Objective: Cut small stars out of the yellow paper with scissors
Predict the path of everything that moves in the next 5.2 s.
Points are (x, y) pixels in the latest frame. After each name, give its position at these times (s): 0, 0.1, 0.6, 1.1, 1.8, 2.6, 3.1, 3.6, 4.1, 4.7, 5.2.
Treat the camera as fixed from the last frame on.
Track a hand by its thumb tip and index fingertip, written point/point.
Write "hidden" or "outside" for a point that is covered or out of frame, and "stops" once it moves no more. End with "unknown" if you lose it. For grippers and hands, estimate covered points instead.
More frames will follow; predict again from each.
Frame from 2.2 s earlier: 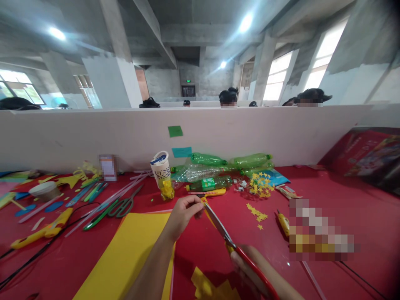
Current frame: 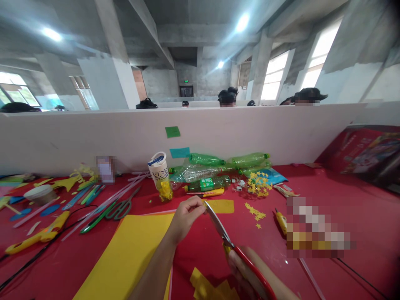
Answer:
red and yellow handled scissors: hidden (228, 242) (247, 211) (250, 189) (238, 193) (242, 195) (215, 219) (211, 225) stops
small yellow paper strip: (219, 206) (219, 208) (220, 216) (218, 198) (207, 206) (217, 217) (183, 192) (185, 200) stops
small yellow paper star: (205, 206) (205, 206) hidden hidden (219, 234) hidden hidden hidden hidden hidden hidden
left hand: (205, 206)/(204, 215) (205, 206)/(204, 215) (205, 210)/(205, 219) (212, 228)/(210, 235) (217, 215)/(219, 222) (218, 219)/(223, 219) (185, 195)/(186, 196) (187, 200)/(188, 202) stops

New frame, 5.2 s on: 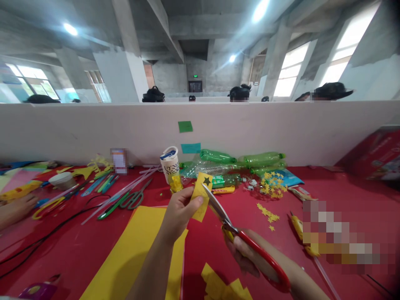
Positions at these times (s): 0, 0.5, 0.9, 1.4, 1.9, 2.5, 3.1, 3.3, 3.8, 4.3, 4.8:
red and yellow handled scissors: (229, 225) (229, 224) (229, 224) (229, 224) (228, 223) (229, 223) (227, 224) (227, 224) (230, 222) (234, 218) (230, 223)
small yellow paper strip: (202, 197) (202, 197) (201, 198) (200, 198) (202, 196) (203, 196) (203, 194) (203, 195) (202, 193) (204, 182) (198, 184)
left hand: (203, 198)/(204, 200) (202, 197)/(204, 201) (201, 198)/(201, 204) (201, 198)/(201, 203) (204, 194)/(203, 205) (203, 194)/(204, 204) (204, 194)/(204, 203) (204, 194)/(204, 203) (202, 192)/(205, 197) (211, 203)/(216, 207) (198, 189)/(201, 196)
right hand: (233, 237)/(241, 258) (234, 236)/(242, 254) (232, 236)/(242, 252) (231, 236)/(242, 250) (233, 233)/(240, 251) (232, 234)/(240, 253) (230, 232)/(236, 252) (230, 232)/(237, 253) (230, 232)/(241, 250) (234, 224)/(238, 246) (231, 230)/(240, 252)

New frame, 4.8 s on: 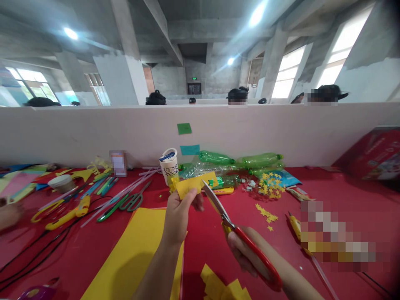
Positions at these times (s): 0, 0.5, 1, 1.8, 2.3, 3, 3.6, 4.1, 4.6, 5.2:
left hand: (196, 189)/(199, 196) (196, 189)/(199, 195) (198, 190)/(201, 198) (199, 191)/(199, 200) (199, 191)/(200, 201) (198, 193)/(199, 198) (204, 194)/(206, 204) (204, 193)/(205, 205) (198, 190)/(200, 194) (195, 189)/(198, 190)
right hand: (229, 230)/(238, 251) (229, 242)/(241, 257) (231, 241)/(240, 255) (230, 237)/(241, 255) (230, 236)/(243, 255) (230, 237)/(242, 254) (231, 236)/(236, 256) stops

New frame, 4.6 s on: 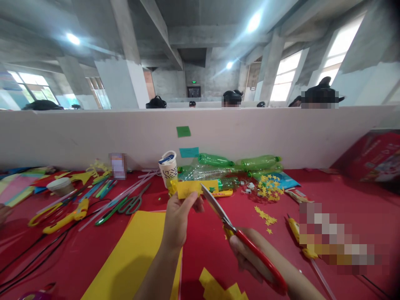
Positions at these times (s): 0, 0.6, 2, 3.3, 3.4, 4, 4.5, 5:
left hand: (196, 192)/(198, 196) (194, 191)/(196, 193) (197, 196)/(196, 203) (196, 196)/(194, 206) (196, 196)/(194, 206) (198, 196)/(198, 203) stops
right hand: (229, 235)/(240, 252) (230, 236)/(241, 255) (233, 243)/(245, 257) (230, 245)/(244, 257) (231, 243)/(244, 257) (227, 246)/(236, 264) (227, 240)/(236, 261) (226, 241)/(239, 257)

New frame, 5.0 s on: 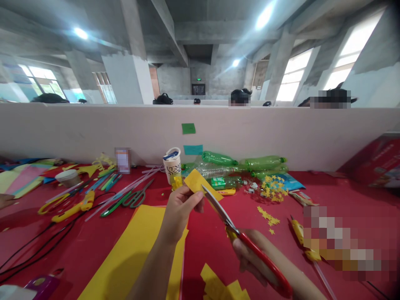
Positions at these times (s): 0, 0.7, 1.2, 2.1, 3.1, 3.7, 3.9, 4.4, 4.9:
small yellow paper strip: (202, 187) (204, 189) (204, 185) (203, 184) (211, 189) stops
left hand: (202, 192)/(204, 198) (200, 193)/(201, 200) (203, 194)/(205, 201) (203, 194)/(205, 204) (203, 194)/(203, 208) stops
right hand: (231, 238)/(243, 255) (235, 242)/(246, 256) (234, 238)/(246, 252) (232, 240)/(244, 252) (237, 245)/(244, 254) (235, 241)/(244, 254) stops

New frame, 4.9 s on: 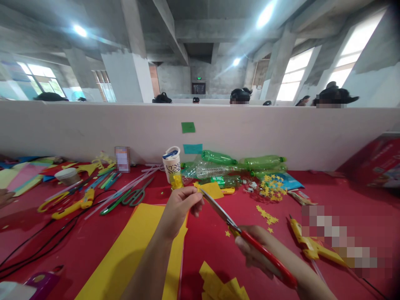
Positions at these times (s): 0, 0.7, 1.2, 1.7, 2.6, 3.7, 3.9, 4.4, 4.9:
small yellow paper strip: (210, 191) (208, 185) (208, 185) (207, 185) (207, 193) (205, 190) (204, 190) (201, 190) (201, 191)
left hand: (202, 194)/(202, 206) (202, 194)/(202, 203) (203, 193)/(201, 204) (203, 193)/(200, 204) (199, 191)/(200, 198) (200, 192)/(201, 201) (200, 193)/(202, 201) (199, 194)/(199, 204) (199, 196)/(198, 206)

